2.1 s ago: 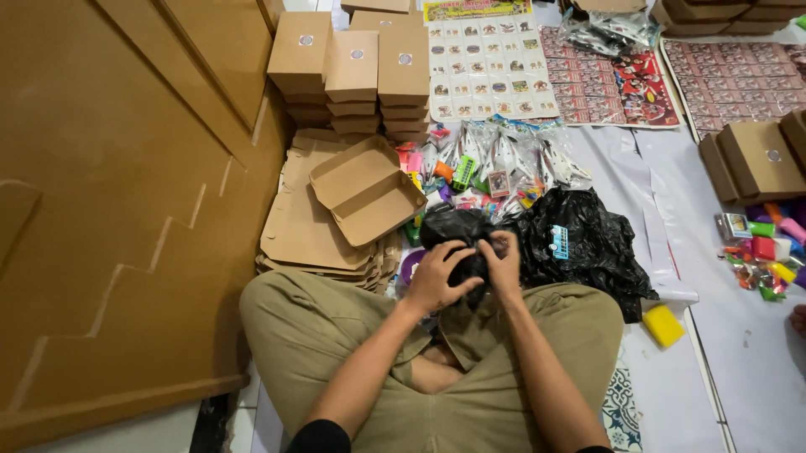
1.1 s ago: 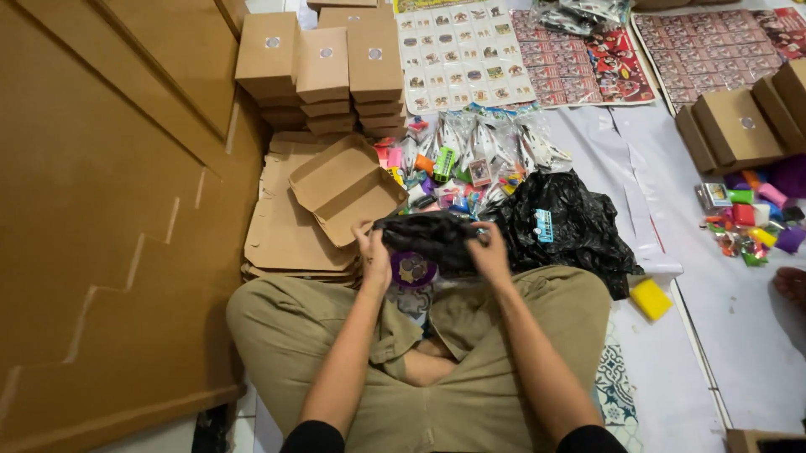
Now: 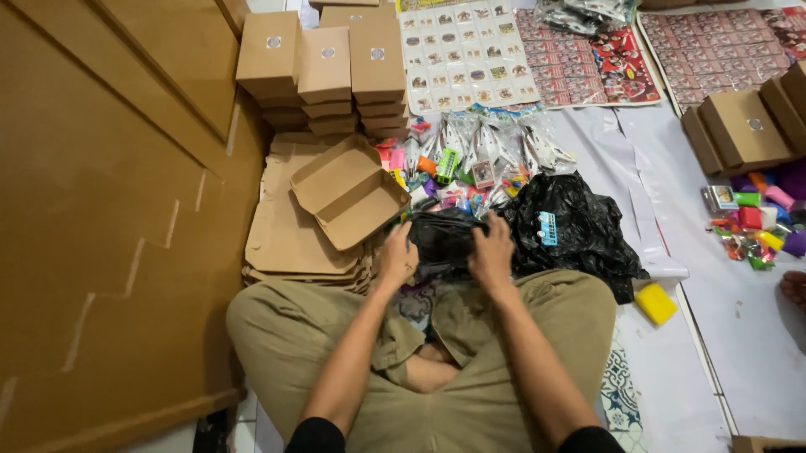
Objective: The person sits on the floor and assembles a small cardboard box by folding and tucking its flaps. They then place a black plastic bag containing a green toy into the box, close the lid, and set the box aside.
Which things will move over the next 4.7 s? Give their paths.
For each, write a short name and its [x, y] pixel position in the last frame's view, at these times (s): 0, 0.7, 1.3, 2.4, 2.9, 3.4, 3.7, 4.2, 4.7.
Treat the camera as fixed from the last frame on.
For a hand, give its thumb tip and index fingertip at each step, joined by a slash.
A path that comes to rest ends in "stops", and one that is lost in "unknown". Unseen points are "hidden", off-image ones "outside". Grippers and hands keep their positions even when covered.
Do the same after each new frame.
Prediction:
small black plastic bag: [445, 238] [425, 196] [436, 213] [458, 219] stops
green toy bus: [448, 164] [449, 160] [476, 188] [426, 239] [435, 231] [440, 229] [439, 229] [432, 228] [411, 248]
left hand: [409, 244]/[411, 223] [417, 217]/[418, 208] [423, 219]/[418, 216] [409, 220]/[418, 216] [423, 226]/[422, 208] [448, 241]/[433, 201] [434, 231]/[428, 202] [432, 233]/[421, 201] [378, 206]/[390, 189]
right hand: [476, 254]/[475, 234] [438, 168]/[457, 156] [459, 204]/[481, 185] [445, 239]/[437, 228] [457, 234]/[444, 224] [461, 233]/[451, 223] [458, 233]/[450, 223] [427, 245]/[442, 219] [407, 265]/[420, 241]

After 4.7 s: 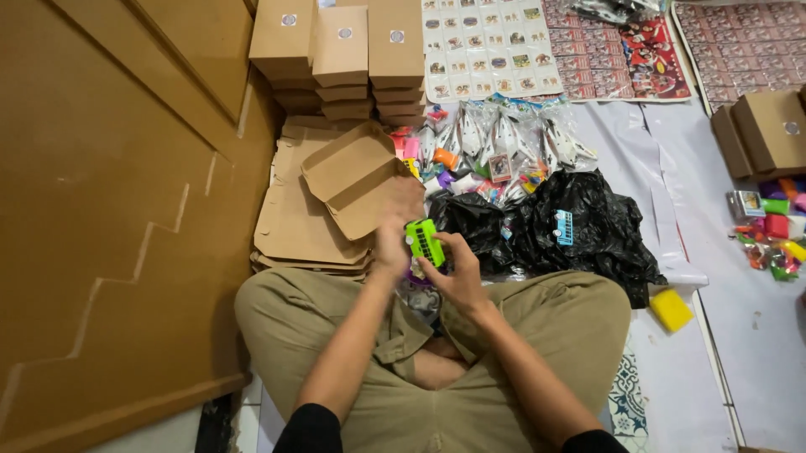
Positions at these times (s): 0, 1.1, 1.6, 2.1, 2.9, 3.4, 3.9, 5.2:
small black plastic bag: [466, 218] [471, 222] [459, 225] [442, 218] [451, 227] [442, 227] [454, 208] [454, 225]
green toy bus: [424, 242] [463, 223] [498, 214] [450, 238] [491, 216] [439, 249] [462, 226] [467, 225]
left hand: [391, 196]/[405, 179] [434, 230]/[442, 215] [430, 231]/[431, 214] [411, 222]/[405, 195] [423, 212]/[414, 200] [420, 207]/[416, 201] [445, 224]/[414, 200] [427, 228]/[427, 218]
right hand: [419, 258]/[434, 235] [465, 228]/[462, 218] [497, 218]/[505, 207] [446, 246]/[453, 227] [494, 214]/[489, 211] [435, 257]/[438, 237] [459, 231]/[468, 215] [459, 228]/[476, 223]

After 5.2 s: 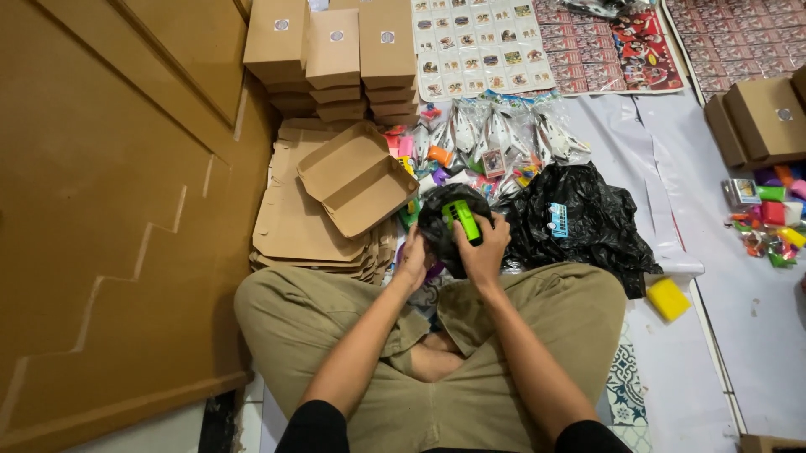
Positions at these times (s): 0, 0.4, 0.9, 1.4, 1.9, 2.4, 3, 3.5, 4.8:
small black plastic bag: [447, 220] [432, 220] [432, 208] [432, 210] [443, 201] [470, 206] [437, 203] [421, 237] [444, 213]
green toy bus: [462, 221] [432, 221] hidden hidden hidden hidden hidden hidden hidden
left hand: [423, 226]/[424, 216] [415, 227]/[431, 227] [407, 216]/[405, 206] [404, 213]/[393, 200] [410, 218]/[403, 209] [433, 232]/[419, 203] [339, 151]/[342, 132] [434, 198]/[436, 196] [451, 247]/[440, 233]
right hand: [454, 224]/[470, 219] [436, 232]/[449, 216] [473, 224]/[475, 222] [472, 223]/[478, 205] [523, 201]/[515, 197] [462, 232]/[476, 212] [460, 230]/[465, 223] [445, 247]/[451, 221] [467, 216]/[472, 217]

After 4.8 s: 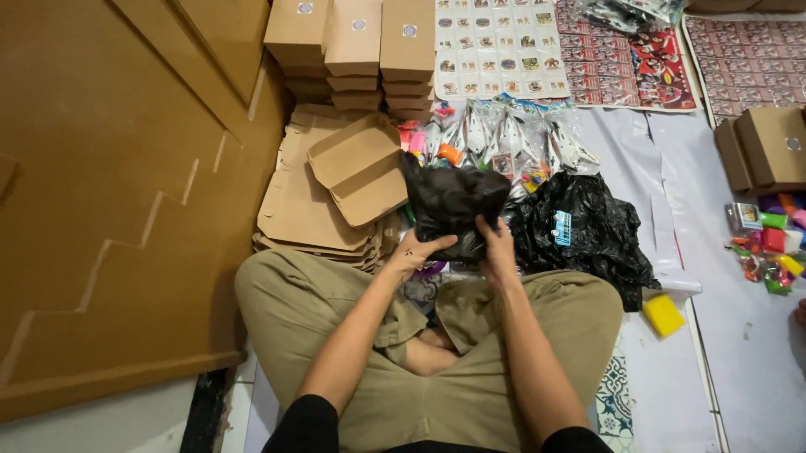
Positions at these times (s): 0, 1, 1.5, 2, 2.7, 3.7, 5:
small black plastic bag: [453, 208] [418, 185] [423, 190] [421, 198] [458, 183] [430, 216] [467, 221]
left hand: [459, 242]/[447, 227] [430, 206]/[411, 201] [432, 202]/[423, 205] [362, 139]/[369, 138] [433, 192]/[429, 185] [420, 185]/[417, 178] [470, 228]/[461, 202]
right hand: [476, 212]/[480, 215] [495, 211]/[504, 205] [439, 233]/[449, 214] [446, 235]/[453, 213] [468, 221]/[485, 199] [434, 253]/[440, 230] [469, 217]/[477, 202]

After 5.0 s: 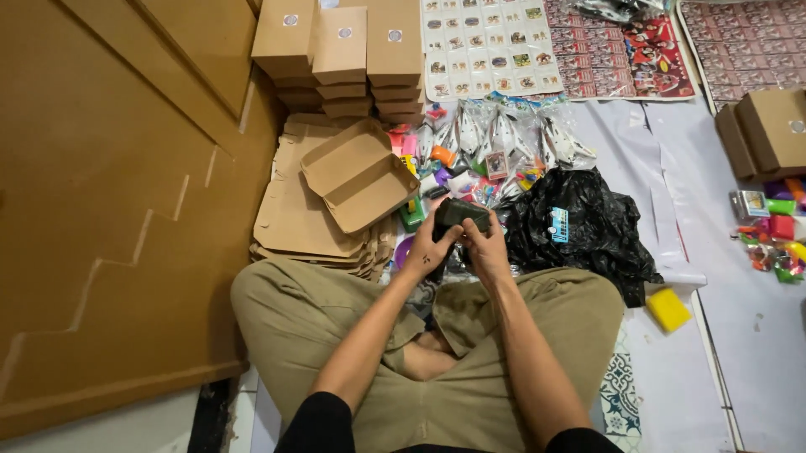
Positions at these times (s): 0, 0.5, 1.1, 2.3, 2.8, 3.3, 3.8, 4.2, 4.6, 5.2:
small black plastic bag: [461, 220] [448, 223] [452, 227] [454, 219] [443, 218] [463, 216] [470, 209] [463, 211] [433, 232] [431, 226]
open cardboard clamshell box: [360, 175] [360, 175] [360, 175] [360, 175] [360, 175] [360, 175] [361, 171] [376, 176] [446, 210] [451, 207]
left hand: [464, 227]/[454, 201] [450, 220]/[436, 223] [447, 219]/[445, 217] [450, 220]/[436, 201] [441, 215]/[427, 199] [396, 207]/[374, 183] [349, 213]/[343, 205] [350, 197]/[326, 186] [416, 219]/[399, 210] [439, 225]/[413, 205]
right hand: [463, 216]/[471, 201] [447, 231]/[464, 211] [456, 240]/[463, 212] [461, 223]/[472, 206] [441, 233]/[459, 200] [465, 220]/[480, 197] [474, 216]/[485, 204] [454, 224]/[478, 201] [425, 246]/[445, 216] [436, 230]/[456, 224]

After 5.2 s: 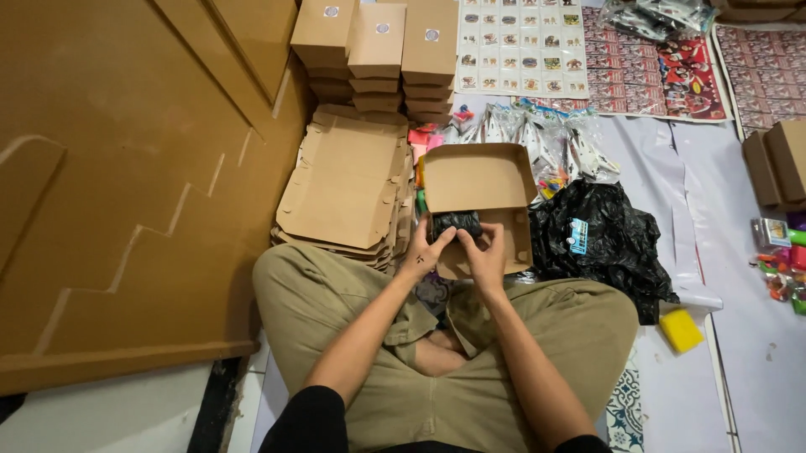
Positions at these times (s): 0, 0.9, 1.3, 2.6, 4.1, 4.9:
small black plastic bag: [453, 226] [404, 201] [403, 200] [448, 231] stops
open cardboard clamshell box: [477, 209] [418, 181] [415, 179] [478, 216] stops
left hand: [462, 226]/[436, 205] [407, 190]/[374, 189] [407, 192]/[374, 188] [455, 232]/[440, 208] [463, 230]/[438, 208] [456, 234]/[444, 208]
right hand: [457, 231]/[477, 227] [441, 256]/[437, 250] [453, 244]/[456, 239] [460, 231]/[470, 225] [457, 236]/[463, 225] [457, 235]/[460, 223]

